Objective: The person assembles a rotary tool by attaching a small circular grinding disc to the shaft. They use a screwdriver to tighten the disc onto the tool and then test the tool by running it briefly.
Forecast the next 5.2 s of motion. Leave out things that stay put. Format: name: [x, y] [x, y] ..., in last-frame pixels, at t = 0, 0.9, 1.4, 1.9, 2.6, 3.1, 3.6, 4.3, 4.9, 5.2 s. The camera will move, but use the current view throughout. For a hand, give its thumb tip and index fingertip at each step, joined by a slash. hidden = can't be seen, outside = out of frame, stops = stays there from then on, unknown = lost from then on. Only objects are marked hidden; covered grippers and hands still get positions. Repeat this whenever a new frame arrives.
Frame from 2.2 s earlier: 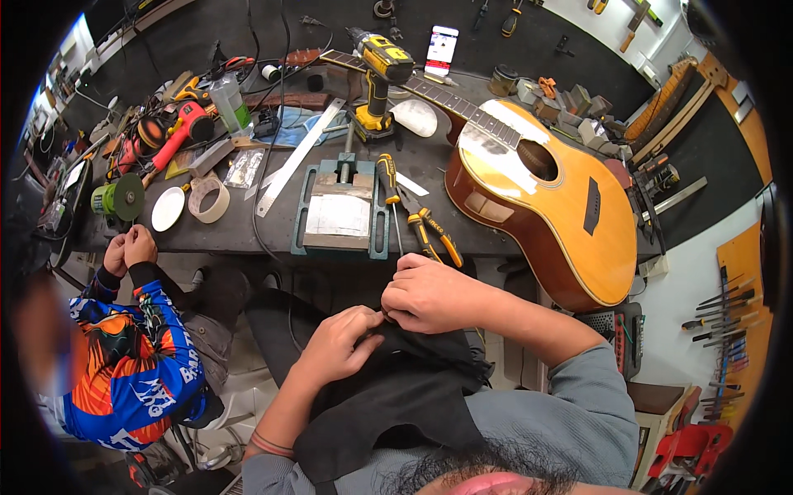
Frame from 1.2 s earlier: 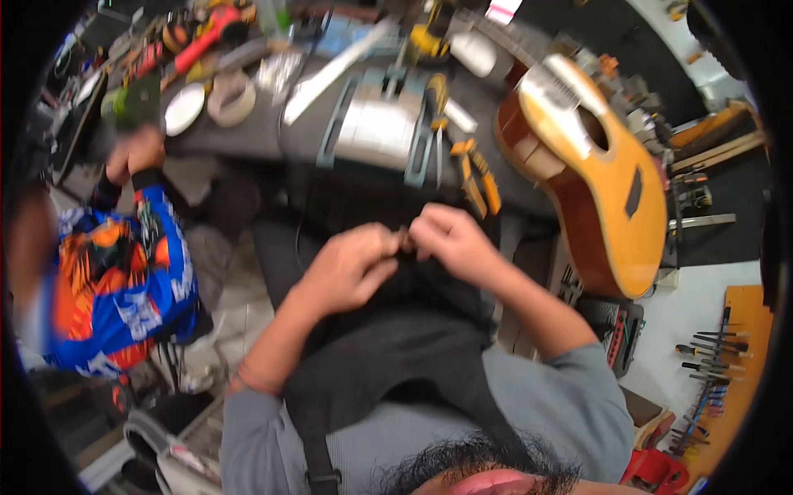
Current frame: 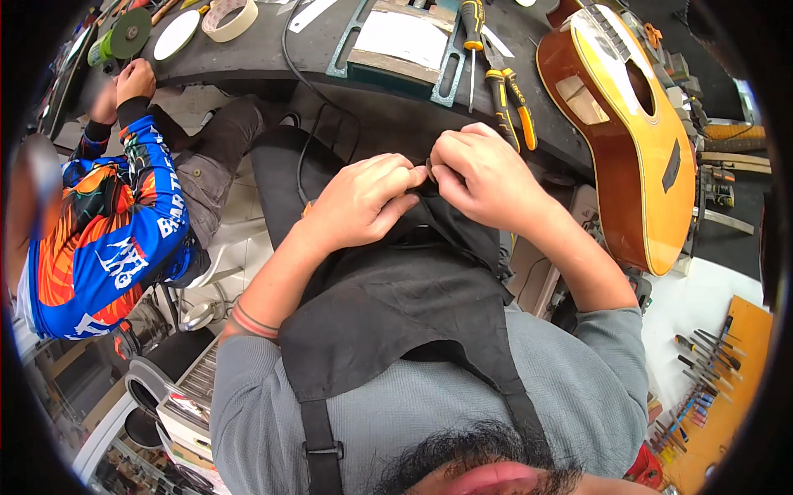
grey and orange rotary tool with grinding disc: [389, 200] [382, 187] [383, 181] [383, 181] [388, 189] [386, 192] [382, 192] [383, 195] [370, 181] [329, 172]
left hand: [411, 203]/[417, 178] [406, 191]/[412, 163] [404, 186]/[406, 154] [403, 185]/[407, 157] [405, 194]/[403, 174] [403, 198]/[407, 174] [403, 197]/[405, 172] [403, 202]/[409, 174] [397, 186]/[398, 157] [345, 107]/[335, 70]
right hand: [440, 173]/[447, 168] [432, 170]/[420, 138] [432, 170]/[421, 140] [427, 166]/[417, 140] [429, 181]/[414, 152] [431, 189]/[417, 149] [420, 181]/[423, 152] [421, 187]/[428, 165] [417, 181]/[412, 140] [355, 200]/[344, 148]

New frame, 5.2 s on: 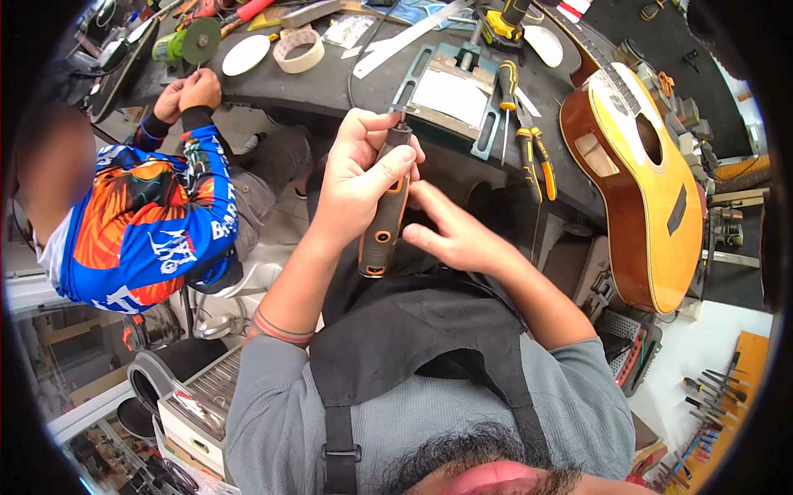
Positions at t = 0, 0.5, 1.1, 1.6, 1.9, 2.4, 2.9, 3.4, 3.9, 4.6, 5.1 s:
grey and orange rotary tool with grinding disc: [387, 204] [389, 210] [397, 221] [397, 225] [398, 223] [401, 215] [395, 214] [409, 236] [416, 226] [412, 214] [403, 209]
left hand: [405, 152]/[399, 119] [395, 149]/[390, 115] [407, 187]/[397, 128] [409, 196]/[398, 134] [413, 204]/[399, 133] [419, 199]/[403, 136] [412, 232]/[410, 176] [418, 253]/[426, 205] [425, 241]/[429, 200] [424, 221]/[436, 188] [411, 209]/[413, 170]
right hand: [402, 232]/[394, 187] [384, 243]/[373, 204] [393, 253]/[386, 200] [395, 257]/[389, 203] [395, 257]/[388, 202] [393, 254]/[400, 194] [466, 177]/[445, 196] [439, 198]/[441, 225] [445, 190]/[450, 213] [444, 172]/[439, 189] [444, 161]/[429, 182]

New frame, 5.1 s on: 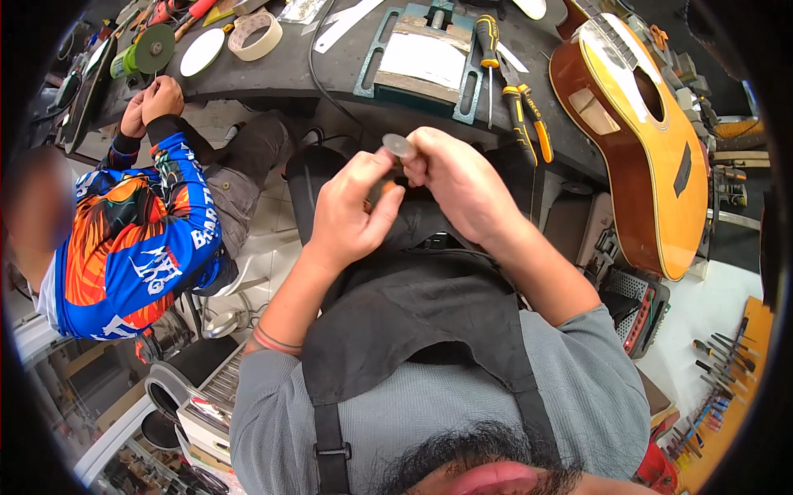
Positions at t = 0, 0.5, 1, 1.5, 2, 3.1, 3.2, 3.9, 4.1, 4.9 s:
grey and orange rotary tool with grinding disc: [382, 189] [366, 215] [368, 216] [365, 211] [369, 214] [384, 186] [386, 176] [355, 160] [370, 162] [408, 166]
left hand: [392, 187]/[387, 146] [371, 166]/[364, 124] [371, 159]/[364, 119] [367, 171]/[346, 110] [371, 176]/[355, 141] [369, 143]/[351, 102] [377, 139]/[343, 93] [409, 107]/[351, 67] [414, 118]/[380, 73] [436, 135]/[412, 95]
right hand: [421, 132]/[407, 157] [397, 134]/[394, 106] [391, 138]/[395, 102] [365, 275]/[355, 207] [368, 286]/[362, 205] [381, 261]/[365, 199] [381, 251]/[369, 190] [398, 193]/[419, 186] [442, 141]/[446, 119] [435, 153]/[433, 104]

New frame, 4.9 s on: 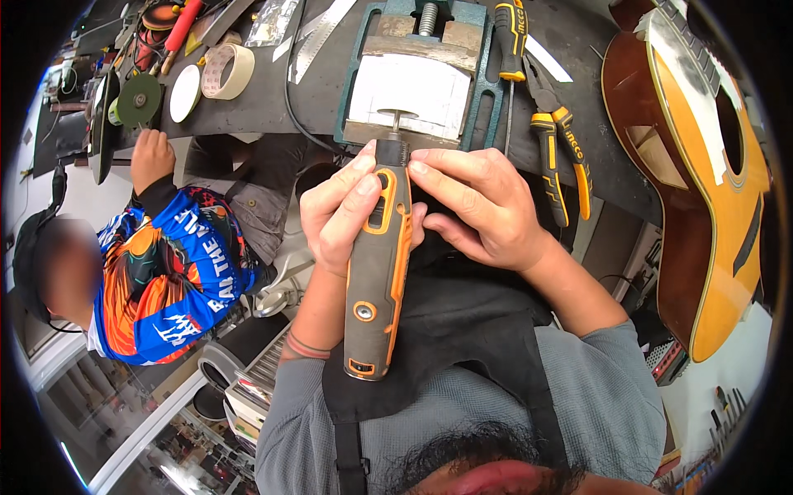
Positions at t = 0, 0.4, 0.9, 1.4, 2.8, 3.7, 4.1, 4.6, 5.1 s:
left hand: [426, 198]/[369, 174] [422, 204]/[361, 180] [417, 210]/[359, 185] [420, 207]/[358, 186] [421, 209]/[363, 183] [418, 209]/[366, 185] [418, 206]/[369, 184] [412, 200]/[379, 183] [411, 200]/[381, 182]
right hand: [428, 217]/[411, 168] [425, 226]/[402, 174] [424, 228]/[398, 178] [429, 224]/[400, 178] [432, 224]/[402, 177] [436, 222]/[404, 178] [441, 221]/[404, 177] [446, 220]/[406, 175] [447, 219]/[405, 175]

